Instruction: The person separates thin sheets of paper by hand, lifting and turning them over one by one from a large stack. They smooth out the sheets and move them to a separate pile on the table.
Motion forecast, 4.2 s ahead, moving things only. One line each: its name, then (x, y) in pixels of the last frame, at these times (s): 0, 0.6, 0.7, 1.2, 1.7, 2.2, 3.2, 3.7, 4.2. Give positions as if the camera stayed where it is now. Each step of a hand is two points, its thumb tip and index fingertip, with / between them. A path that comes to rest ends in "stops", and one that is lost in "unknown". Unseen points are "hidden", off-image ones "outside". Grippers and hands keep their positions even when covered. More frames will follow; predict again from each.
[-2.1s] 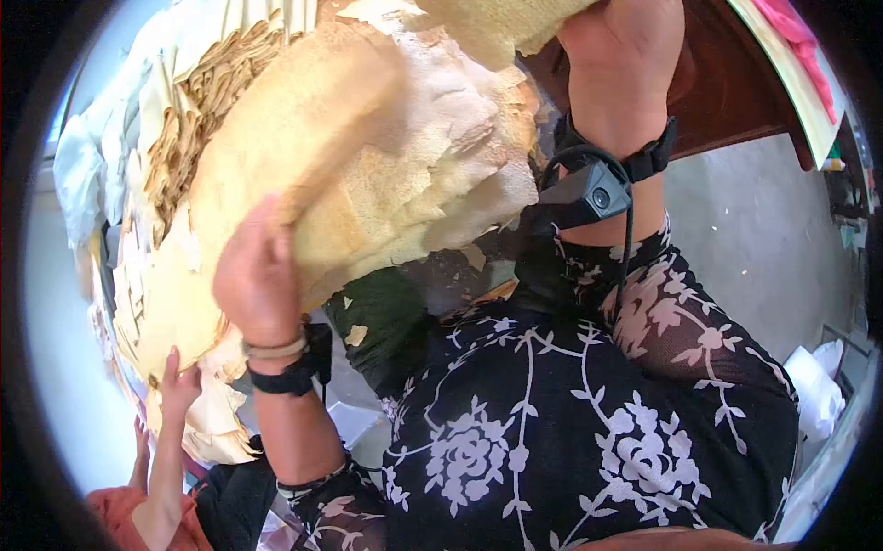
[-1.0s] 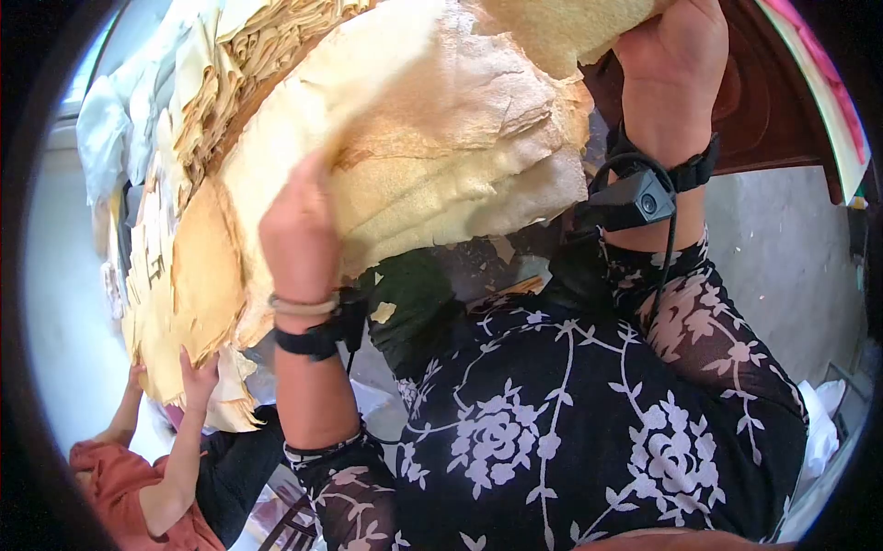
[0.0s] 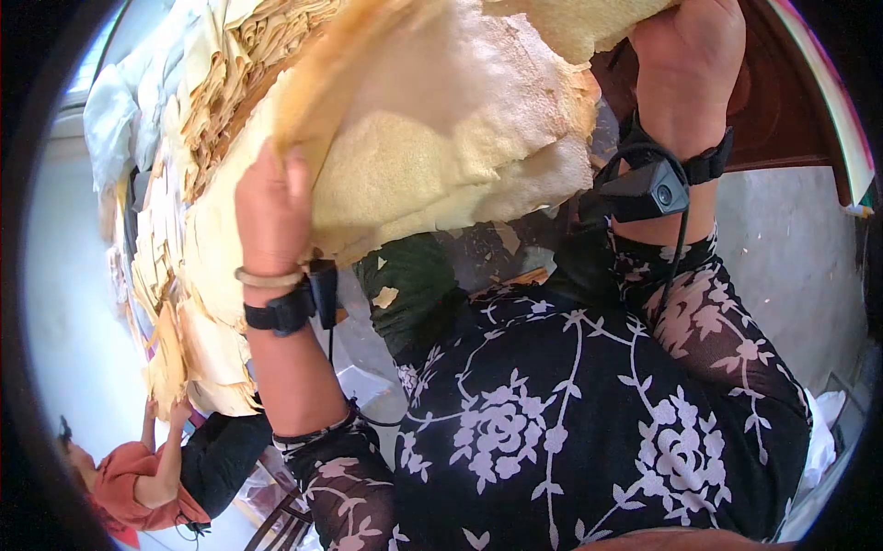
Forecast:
bundle of folded yellowish sheets: (579, 19) outside outside (360, 35) outside (346, 85) (557, 265) (363, 133) (126, 153)
thin yellowish sheet piece: (331, 76) (383, 18) (344, 113) (317, 156) hidden hidden hidden hidden hidden
left hand: (296, 158)/(292, 141) (387, 207)/(356, 142) (198, 175)/(280, 113) (318, 161)/(311, 141) (238, 135)/(186, 124) (337, 154)/(328, 110) (308, 272)/(268, 242) (367, 270)/(346, 218) (128, 180)/(131, 164)

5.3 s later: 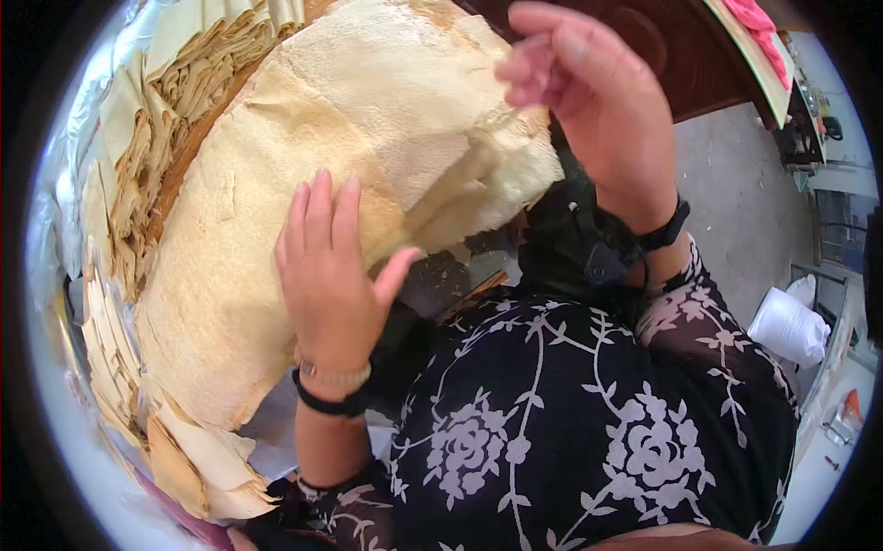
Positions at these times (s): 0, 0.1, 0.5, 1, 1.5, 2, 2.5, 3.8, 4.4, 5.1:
large thin yellowish sheet: (248, 220) (248, 220) (265, 108) (327, 144) (248, 89) (151, 152) (176, 130) (222, 274) (243, 256) (286, 154)
bunch of long cream sheets: (407, 96) (407, 96) (407, 96) (418, 103) (438, 143) (413, 149) (370, 144) (348, 104) (369, 145) (395, 146)
left hand: (383, 244)/(353, 185) (381, 221)/(354, 173) (261, 193)/(259, 189) (349, 214)/(322, 181) (251, 211)/(237, 190) (218, 255)/(199, 238) (228, 252)/(203, 239) (332, 243)/(296, 203) (350, 249)/(323, 208) (288, 223)/(277, 205)
right hand: (568, 34)/(512, 17) (587, 126)/(545, 112) (574, 213)/(531, 195) (491, 142)/(472, 157) (498, 267)/(468, 263) (514, 190)/(476, 181) (479, 145)/(461, 142) (325, 181)/(293, 207) (411, 243)/(376, 222) (407, 205)/(390, 215)

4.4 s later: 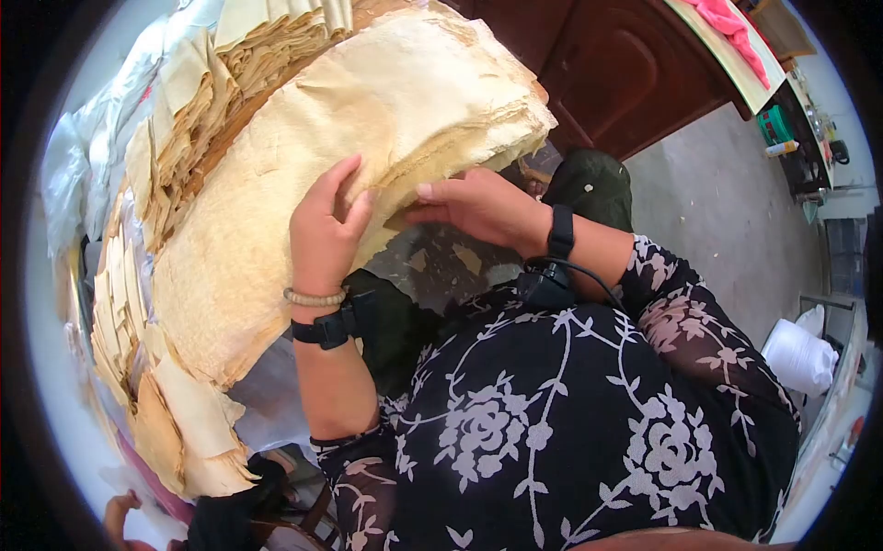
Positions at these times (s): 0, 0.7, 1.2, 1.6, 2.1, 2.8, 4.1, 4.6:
large thin yellowish sheet: (283, 186) (332, 119) (258, 102) (246, 104) (265, 216) (258, 114) (273, 195) (123, 167)
bunch of long cream sheets: (400, 117) (420, 125) (394, 126) (396, 120) (385, 121) (363, 144) (391, 123) (367, 200)
left hand: (373, 197)/(356, 162) (324, 175)/(317, 161) (275, 181)/(280, 169) (263, 187)/(275, 177) (379, 196)/(360, 160) (271, 195)/(267, 173) (333, 203)/(324, 184) (134, 222)/(135, 208)
right hand: (425, 186)/(399, 174) (425, 169)/(410, 181) (423, 166)/(408, 173) (424, 163)/(408, 171) (421, 166)/(404, 172) (396, 174)/(378, 173) (386, 171)/(379, 169) (387, 167)/(381, 162)

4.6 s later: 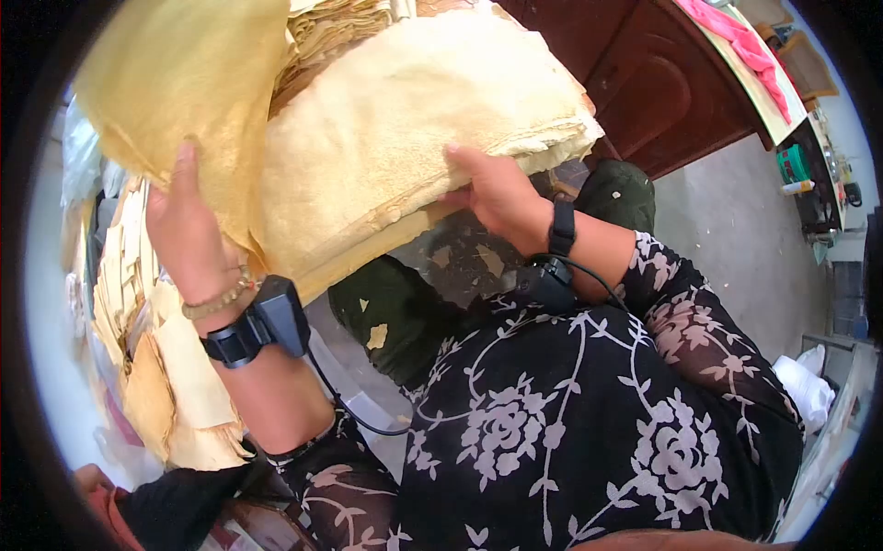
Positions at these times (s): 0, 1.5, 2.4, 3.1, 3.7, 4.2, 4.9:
large thin yellowish sheet: (186, 90) (77, 141) hidden hidden hidden hidden hidden
large thin yellowish sheet: (393, 131) (332, 152) (358, 113) (97, 272) (100, 302) (104, 72) hidden
bunch of long cream sheets: (421, 179) (377, 184) (399, 170) (343, 155) (312, 126) (674, 43) (707, 106)
left hand: (187, 146)/(187, 137) (164, 159)/(170, 139) (324, 162)/(316, 149) unknown
right hand: (450, 148)/(440, 144) (450, 130)/(438, 125) (440, 131)/(434, 121) (426, 113)/(422, 116) outside unknown

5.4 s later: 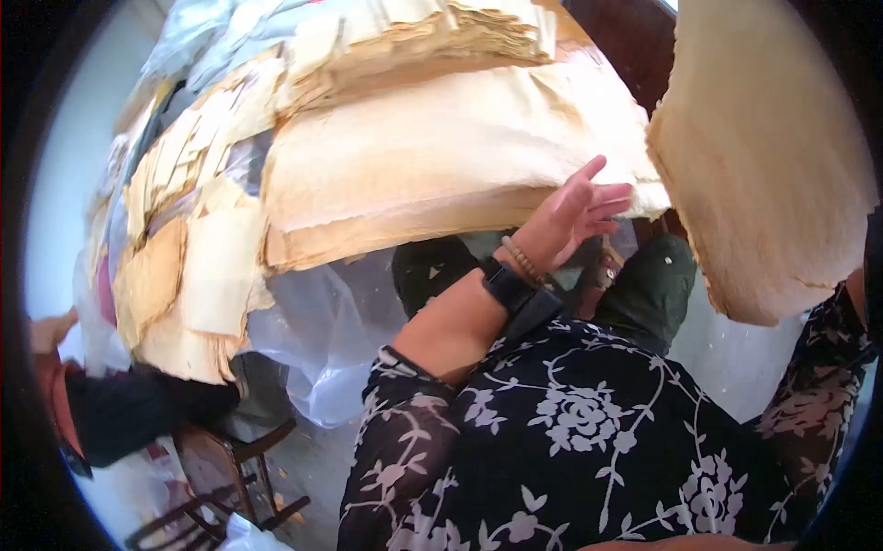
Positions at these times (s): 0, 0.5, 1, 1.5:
bunch of long cream sheets: (759, 152) (460, 55) (145, 245) (197, 259)
left hand: (581, 180)/(606, 162) (368, 227)/(442, 188) (153, 380)/(163, 364) (192, 370)/(185, 374)

